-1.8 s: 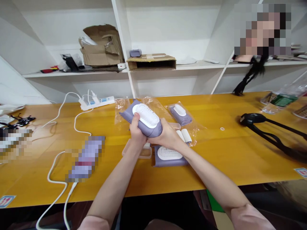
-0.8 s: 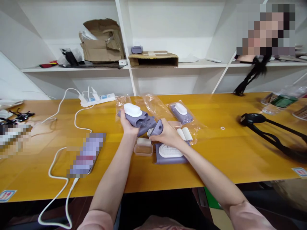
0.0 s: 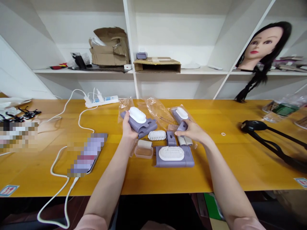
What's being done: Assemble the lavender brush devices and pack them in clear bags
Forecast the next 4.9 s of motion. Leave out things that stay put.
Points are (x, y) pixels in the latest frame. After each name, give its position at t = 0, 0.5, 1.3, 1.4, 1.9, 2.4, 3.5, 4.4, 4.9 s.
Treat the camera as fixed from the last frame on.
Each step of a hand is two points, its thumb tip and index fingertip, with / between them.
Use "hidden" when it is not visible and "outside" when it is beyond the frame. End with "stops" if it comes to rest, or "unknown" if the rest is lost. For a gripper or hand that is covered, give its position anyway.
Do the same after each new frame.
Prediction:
lavender device housing: (136, 121) (126, 121) (146, 126) (144, 125) (147, 127) (154, 124) (157, 122) (158, 132) (160, 133)
white oval brush head: (137, 115) (127, 113) (155, 124) (153, 123) (152, 119) (159, 118) (160, 113) (158, 127) (161, 129)
lavender end cap: (182, 127) (162, 132) hidden hidden hidden hidden (163, 135) stops
left hand: (127, 110)/(135, 110) (114, 114)/(125, 110) (139, 119)/(147, 116) (138, 119)/(146, 116) (137, 116)/(149, 115) (142, 117)/(152, 119) (155, 129)/(151, 113) (153, 131)/(155, 118) (155, 132)/(156, 121)
right hand: (176, 132)/(180, 120) (158, 143)/(156, 124) (152, 137)/(156, 116) (152, 136)/(155, 117) (158, 130)/(158, 114) (164, 126)/(161, 115) (170, 119)/(168, 114) (165, 140)/(163, 116) (166, 143)/(162, 118)

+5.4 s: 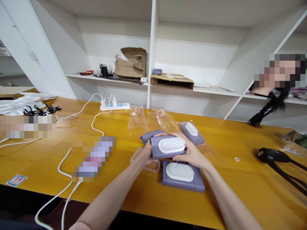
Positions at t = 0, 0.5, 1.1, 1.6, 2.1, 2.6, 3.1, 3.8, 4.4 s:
lavender device housing: (168, 148) (168, 146) (170, 149) (168, 150) (146, 129) (136, 131) (135, 133) (137, 135) (137, 135)
white oval brush head: (172, 145) (170, 143) (172, 145) (172, 147) (190, 132) (186, 151) stops
left hand: (163, 140)/(166, 135) (162, 137)/(166, 133) (161, 138)/(167, 135) (163, 141)/(168, 137) (139, 127)/(142, 123) (132, 129)/(132, 123) (128, 138)/(131, 129) (150, 136)/(156, 130) (182, 178)/(193, 158)
right hand: (174, 159)/(171, 133) (174, 152)/(172, 138) (174, 153)/(175, 142) (168, 155)/(168, 142) (185, 136)/(190, 135) (180, 143)/(187, 146) (204, 134)/(207, 139) (214, 163)/(207, 160) (203, 152)/(200, 142)

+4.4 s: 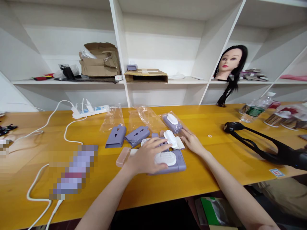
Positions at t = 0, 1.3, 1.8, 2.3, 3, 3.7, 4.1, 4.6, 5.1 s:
lavender device with white brush: (168, 161) (163, 137) (168, 129) (147, 133) (147, 131) (149, 131) (149, 132) (140, 131) (144, 132)
left hand: (165, 163)/(171, 144) (160, 146)/(152, 126) (156, 140)/(144, 125) (135, 130)/(137, 124) (154, 139)/(147, 133) (152, 136)/(145, 129) (142, 131)/(141, 129) (139, 132)/(140, 126) (138, 138)/(143, 130)
right hand: (183, 136)/(179, 128) (175, 141)/(173, 136) (177, 135)/(178, 128) (156, 142)/(158, 131) (154, 142)/(157, 138) (156, 140)/(159, 132) (157, 141)/(160, 135) (153, 151)/(156, 136) (156, 148)/(156, 141)

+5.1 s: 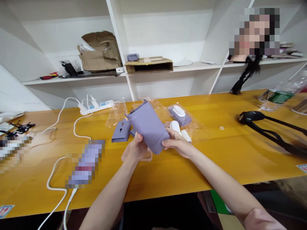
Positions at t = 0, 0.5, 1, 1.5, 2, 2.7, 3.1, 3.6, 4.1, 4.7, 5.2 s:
lavender device with white brush: (148, 127) (152, 129) (147, 130) (145, 133) (143, 133) (144, 131) (146, 130) (146, 130) (145, 130) (144, 122) (157, 126)
left hand: (141, 133)/(147, 124) (140, 133)/(148, 123) (154, 129)/(137, 121) (152, 130)/(140, 124) (145, 130)/(141, 125) (157, 134)/(151, 127) (157, 133)/(149, 125) (161, 133)/(151, 128) unknown
right hand: (161, 144)/(161, 136) (161, 151)/(159, 143) (159, 144)/(160, 135) (159, 144)/(160, 142) (160, 143)/(157, 135) (160, 141)/(160, 140) (159, 141)/(159, 139) (161, 141)/(161, 140) (158, 141)/(161, 145) (157, 137)/(159, 131) (159, 148)/(157, 142)

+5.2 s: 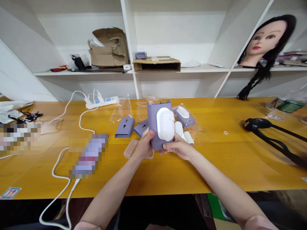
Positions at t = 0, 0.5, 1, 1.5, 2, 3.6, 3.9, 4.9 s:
lavender device with white brush: (162, 125) (164, 120) (164, 121) (169, 123) (168, 124) (167, 124) stops
left hand: (154, 129)/(163, 128) (170, 138)/(163, 127) (169, 136)/(163, 126) (171, 140)/(165, 129) (172, 141)/(165, 129) (173, 142)/(164, 126) unknown
right hand: (162, 147)/(161, 141) (165, 138)/(166, 136) (167, 133)/(165, 129) (165, 138)/(167, 122) (165, 135)/(169, 121) (164, 141)/(171, 118) (165, 141)/(171, 118) (168, 138)/(168, 122)

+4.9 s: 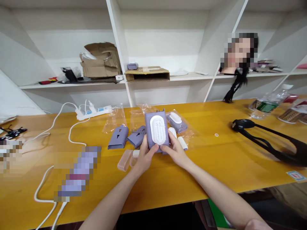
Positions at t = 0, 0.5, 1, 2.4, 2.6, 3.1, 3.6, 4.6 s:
lavender device with white brush: (157, 130) (158, 131) (157, 131) (160, 130) (159, 130) (158, 130) (155, 131) (153, 135)
left hand: (157, 142)/(155, 133) (156, 142)/(156, 133) (153, 140)/(149, 128) (163, 145)/(152, 127) (158, 141)/(152, 126) (153, 139)/(149, 127) (147, 138)/(148, 127) (146, 137)/(149, 133)
right hand: (161, 145)/(160, 129) (161, 144)/(160, 129) (160, 143)/(161, 128) (162, 140)/(161, 131) (161, 138)/(160, 133) (157, 148)/(160, 130) (153, 151)/(155, 136) (153, 159)/(149, 147)

